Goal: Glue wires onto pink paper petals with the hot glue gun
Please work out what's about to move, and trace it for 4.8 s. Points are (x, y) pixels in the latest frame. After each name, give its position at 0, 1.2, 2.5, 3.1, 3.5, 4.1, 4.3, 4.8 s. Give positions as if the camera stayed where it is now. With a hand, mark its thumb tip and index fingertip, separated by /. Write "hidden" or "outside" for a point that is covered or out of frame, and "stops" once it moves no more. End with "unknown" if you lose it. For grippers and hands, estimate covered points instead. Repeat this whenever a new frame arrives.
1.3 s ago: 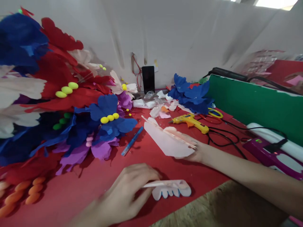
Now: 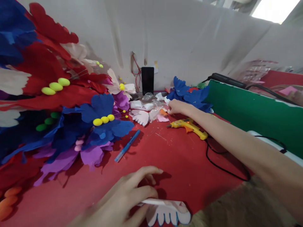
pink paper petal with blue outline: (167, 211) (167, 211) (167, 210) (168, 208) (158, 172) (162, 184) stops
folded pink scalloped paper petal: (141, 117) (141, 117) (141, 117) (138, 116) (151, 150) (161, 168) stops
small white paper scrap: hidden hidden hidden hidden hidden hidden (150, 90) (152, 107)
left hand: (142, 201)/(163, 204) (140, 199)/(162, 200) (142, 205)/(162, 206) (144, 202)/(162, 203) (134, 174)/(149, 172) (143, 178)/(155, 186) (142, 176)/(155, 183) (143, 180)/(154, 186)
right hand: (165, 113)/(166, 110) (171, 101)/(176, 102) unknown

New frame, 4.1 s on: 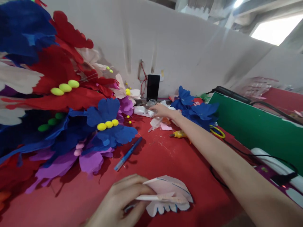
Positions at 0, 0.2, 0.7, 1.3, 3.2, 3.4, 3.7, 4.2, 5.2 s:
pink paper petal with blue outline: (167, 203) (167, 202) (167, 204) (167, 202) (142, 168) (157, 210) outside outside (155, 194)
folded pink scalloped paper petal: (169, 187) (167, 184) (167, 184) (167, 183) (157, 133) stops
thin pink paper petal: hidden hidden hidden hidden (156, 196) (163, 171) (149, 131) (142, 124) (137, 133)
small white paper scrap: hidden (155, 97) (155, 114) hidden hidden hidden hidden hidden hidden
left hand: (146, 194)/(158, 204) (145, 192)/(159, 201) (145, 197)/(158, 205) (145, 195)/(158, 204) (137, 168)/(142, 169) (144, 199)/(144, 207) outside outside (152, 194)/(157, 176)
right hand: (149, 113)/(149, 109) (151, 106)/(152, 103) (154, 114)/(154, 111) (159, 105)/(160, 101) (163, 177)/(152, 166) (164, 179)/(163, 173) (149, 131)/(149, 130) (134, 118)/(137, 115) (165, 175)/(176, 198)

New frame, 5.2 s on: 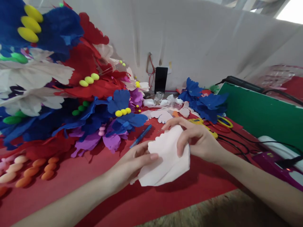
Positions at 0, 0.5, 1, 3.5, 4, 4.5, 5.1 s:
pink paper petal with blue outline: (165, 158) (160, 149) (156, 138) (187, 121) (162, 147) (151, 154) (158, 186)
left hand: (163, 155)/(166, 149) (158, 150)/(157, 148) (157, 149)/(160, 134) (174, 103)/(170, 103) (154, 147)/(152, 140) (154, 151)/(157, 153) (156, 173)/(164, 165)
right hand: (173, 146)/(181, 159) (173, 131)/(166, 126) (162, 152)/(163, 156) (210, 115)/(207, 115) (172, 147)/(179, 149) (163, 158)/(158, 158) (158, 159)/(147, 152)

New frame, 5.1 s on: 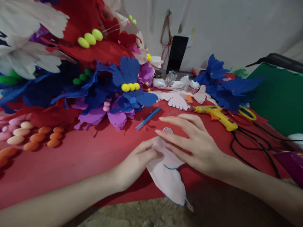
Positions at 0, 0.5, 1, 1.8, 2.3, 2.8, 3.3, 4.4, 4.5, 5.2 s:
pink paper petal with blue outline: (167, 170) (171, 166) (163, 138) (161, 139) (160, 142) (161, 142) (162, 146) (165, 148) (165, 148) (164, 151)
left hand: (165, 156)/(175, 149) (167, 156)/(178, 139) (153, 135)/(153, 112) (144, 126)/(156, 128) (147, 129)/(159, 132) (148, 128)/(160, 132) (147, 127)/(158, 130) (145, 127)/(156, 129) (145, 127)/(156, 129) (147, 128)/(158, 127)
right hand: (169, 143)/(157, 134) (172, 141)/(167, 143) (177, 148)/(176, 156) (174, 161)/(167, 162) (179, 136)/(162, 132) (173, 133)/(169, 135) (175, 132)/(175, 134) (182, 131)/(182, 135) (182, 131)/(184, 135) (176, 139)/(167, 139)

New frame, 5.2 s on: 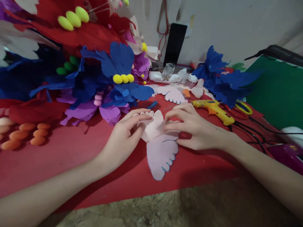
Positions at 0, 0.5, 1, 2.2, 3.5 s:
plain pale pink paper petal layers: hidden hidden hidden (144, 106) (157, 132)
left hand: (142, 123)/(154, 122) (152, 135)/(159, 139) (153, 137)/(157, 138) (137, 106)/(141, 98) (156, 127)/(158, 117)
right hand: (172, 134)/(164, 134) (177, 144)/(173, 154) (178, 146)/(175, 156) (180, 154)/(181, 162) (174, 118)/(169, 110)

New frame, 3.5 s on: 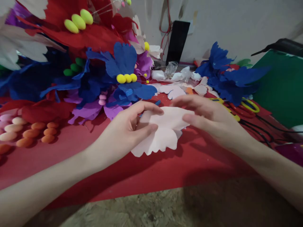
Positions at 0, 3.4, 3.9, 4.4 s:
plain pale pink paper petal layers: (160, 131) (170, 159) stops
left hand: (159, 125)/(162, 115) (176, 154)/(196, 161) (175, 155)/(196, 162) (176, 153)/(198, 152)
right hand: (177, 116)/(172, 109) (186, 144)/(166, 147) (189, 141)/(173, 150) (179, 145)/(173, 149)

